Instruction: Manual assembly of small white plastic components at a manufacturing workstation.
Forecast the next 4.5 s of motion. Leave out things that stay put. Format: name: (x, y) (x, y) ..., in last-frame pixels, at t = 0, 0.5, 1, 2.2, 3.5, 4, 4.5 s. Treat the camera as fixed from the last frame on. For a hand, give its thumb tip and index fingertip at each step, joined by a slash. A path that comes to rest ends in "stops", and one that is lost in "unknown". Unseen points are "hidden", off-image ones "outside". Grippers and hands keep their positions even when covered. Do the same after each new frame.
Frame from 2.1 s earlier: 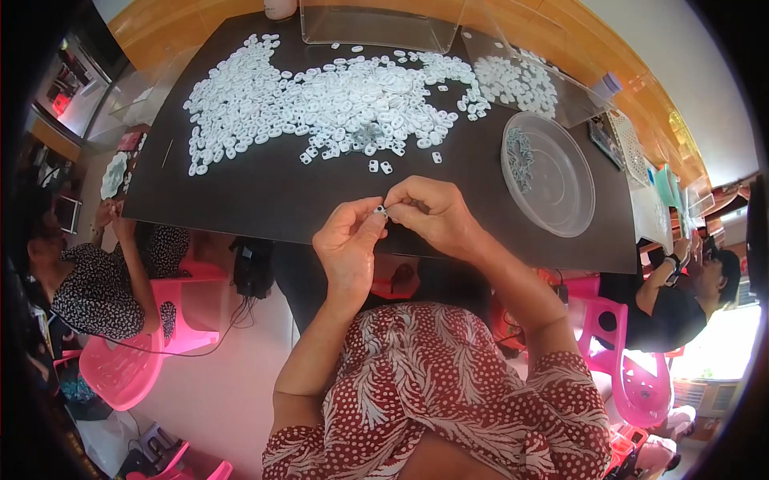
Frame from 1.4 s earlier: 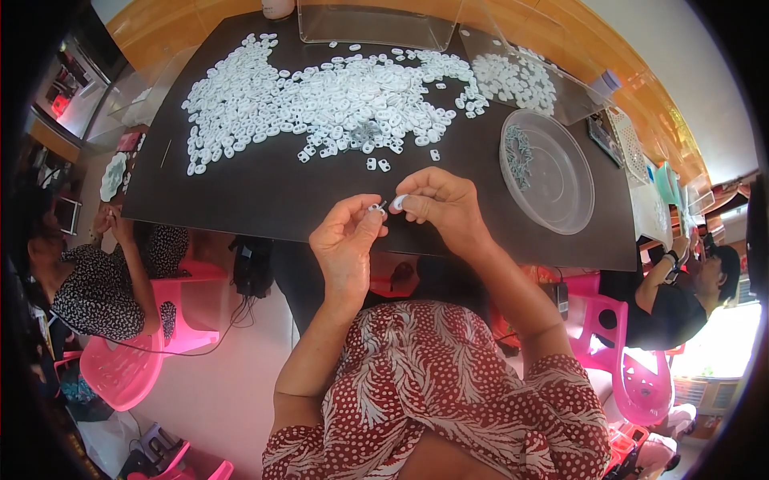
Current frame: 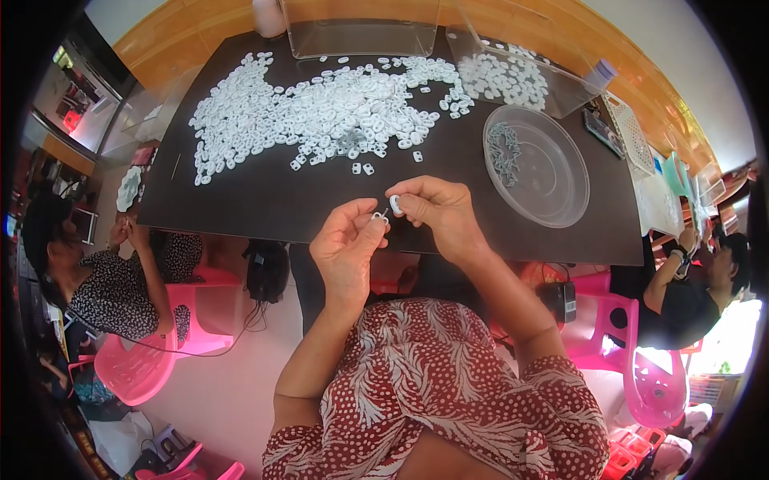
white plastic two-hole piece: (380, 218) (384, 222) (386, 217) (396, 199) (389, 196) (387, 200) (384, 207)
left hand: (377, 218)/(372, 202) (384, 223)/(377, 202) (386, 220)/(380, 199) (392, 202)/(390, 184) (386, 198)/(384, 185) (382, 200)/(382, 187) (375, 211)/(380, 197)
right hand: (401, 201)/(390, 193) (402, 205)/(392, 197) (398, 207)/(395, 203) (402, 213)/(400, 188) (395, 205)/(397, 183) (393, 209)/(397, 187) (389, 211)/(392, 193)

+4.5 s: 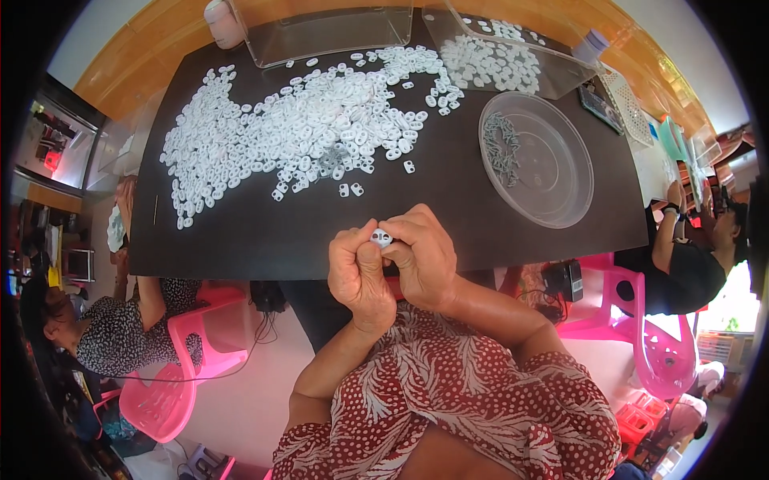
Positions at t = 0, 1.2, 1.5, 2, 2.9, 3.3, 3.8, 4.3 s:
white plastic two-hole piece: (408, 167) (408, 167) (406, 167) (402, 168) (345, 218) (341, 222) (340, 223) (331, 207)
left hand: (372, 245)/(375, 226) (350, 217)/(345, 201) (355, 211)/(354, 198) (364, 210)/(362, 198) (347, 216)/(348, 212) (342, 219)/(345, 214) (340, 218)/(343, 213) (338, 206)/(338, 202)
right hand: (387, 240)/(388, 224) (514, 32)/(509, 19) (411, 166)/(418, 162) (407, 170)/(412, 164) (364, 183)/(364, 178) (348, 161)/(354, 162) (362, 176)/(365, 172) (362, 175)/(360, 164)

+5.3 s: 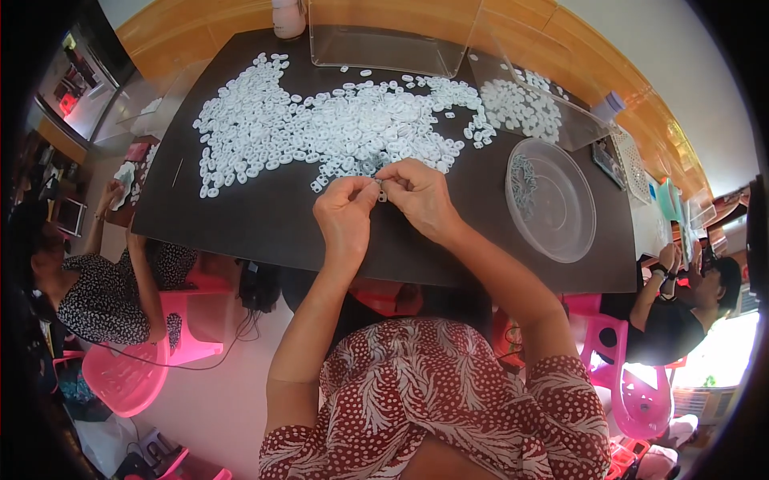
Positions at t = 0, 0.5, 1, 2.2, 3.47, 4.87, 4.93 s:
white plastic two-hole piece: (374, 182) (367, 180) (369, 181) (378, 209) (394, 231) (386, 238) (388, 237)
small gray metal pin: (377, 179) (376, 174) (374, 183) (386, 222) (401, 230) hidden hidden
left hand: (373, 186)/(373, 184) (368, 187)/(365, 185) (368, 183)/(367, 178) (377, 211)/(377, 210) (395, 232)/(398, 227) (386, 238)/(390, 234) (387, 240)/(391, 236)
right hand: (387, 183)/(385, 176) (386, 173)/(384, 168) (382, 190)/(378, 181) (395, 229)/(397, 225) (409, 228)/(411, 228) (400, 235)/(401, 235) (399, 235)/(402, 236)

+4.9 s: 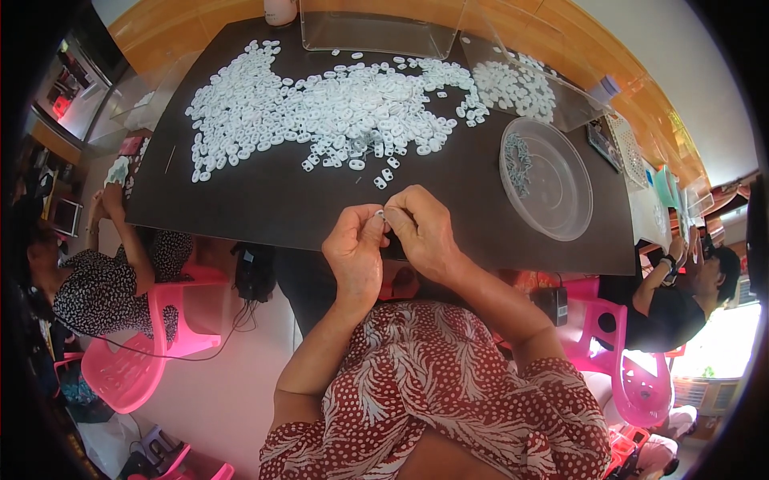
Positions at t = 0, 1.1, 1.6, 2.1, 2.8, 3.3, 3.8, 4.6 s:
white plastic oval cover: hidden (422, 157) (422, 163) (417, 183) (407, 202) (403, 200) (398, 202) (391, 210)
right hand: (392, 211)/(395, 213) (432, 162)/(430, 155) (428, 167)/(428, 160) (421, 188)/(415, 178) (412, 197)/(401, 191) (412, 199)/(407, 191) (407, 201)/(401, 194) (402, 212)/(397, 203)

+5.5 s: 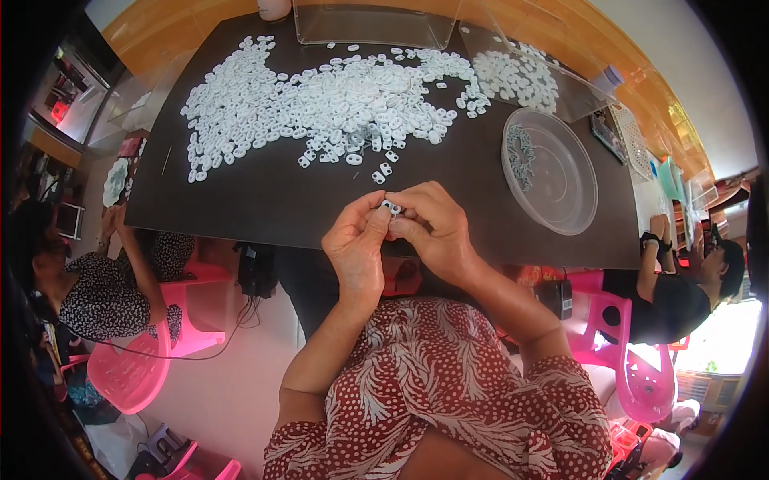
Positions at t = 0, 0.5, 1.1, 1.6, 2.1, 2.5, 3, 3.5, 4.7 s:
white plastic two-hole piece: (390, 210) (395, 208) (398, 210) (401, 218) (392, 219) (397, 222) (392, 226) (437, 150) hidden
white plastic oval cover: (392, 208) (395, 205) (399, 209) (401, 215) (392, 217) (397, 221) (392, 224) (438, 149) hidden
left hand: (382, 209)/(383, 194) (385, 208)/(387, 194) (387, 213)/(389, 196) (395, 222)/(391, 202) (380, 222)/(382, 207) (383, 228)/(386, 210) (381, 228)/(386, 216) (368, 208)/(371, 194) (333, 190)/(333, 178)
right hand: (399, 223)/(393, 201) (404, 217)/(403, 194) (405, 222)/(407, 197) (405, 229)/(411, 203) (395, 230)/(401, 204) (398, 229)/(405, 209) (397, 229)/(401, 215) (443, 159)/(444, 147) (359, 176)/(363, 174)

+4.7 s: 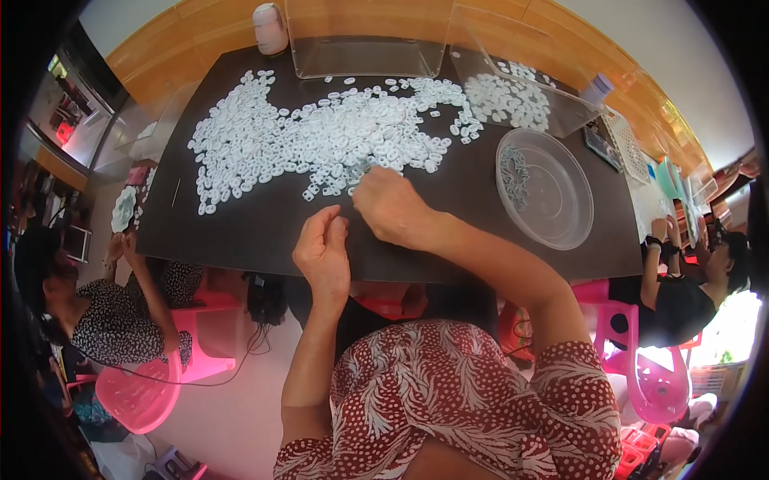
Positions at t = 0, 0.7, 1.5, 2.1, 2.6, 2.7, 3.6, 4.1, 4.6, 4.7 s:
white plastic two-hole piece: hidden hidden hidden (396, 236) (397, 243) (398, 245) (388, 248) stops
left hand: (338, 220)/(337, 209) (375, 213)/(381, 209) (375, 223)/(378, 219) (390, 234)/(391, 232) (395, 241)/(394, 239) (396, 243)/(395, 242) (388, 244)/(388, 245) stops
right hand: (362, 206)/(365, 204) (426, 200)/(428, 189) (425, 228)/(426, 218) (406, 239)/(405, 226) (405, 246)/(404, 234) (404, 246)/(403, 235) (399, 247)/(400, 231) (395, 247)/(396, 235) (396, 246)/(398, 242) (396, 246)/(399, 245)

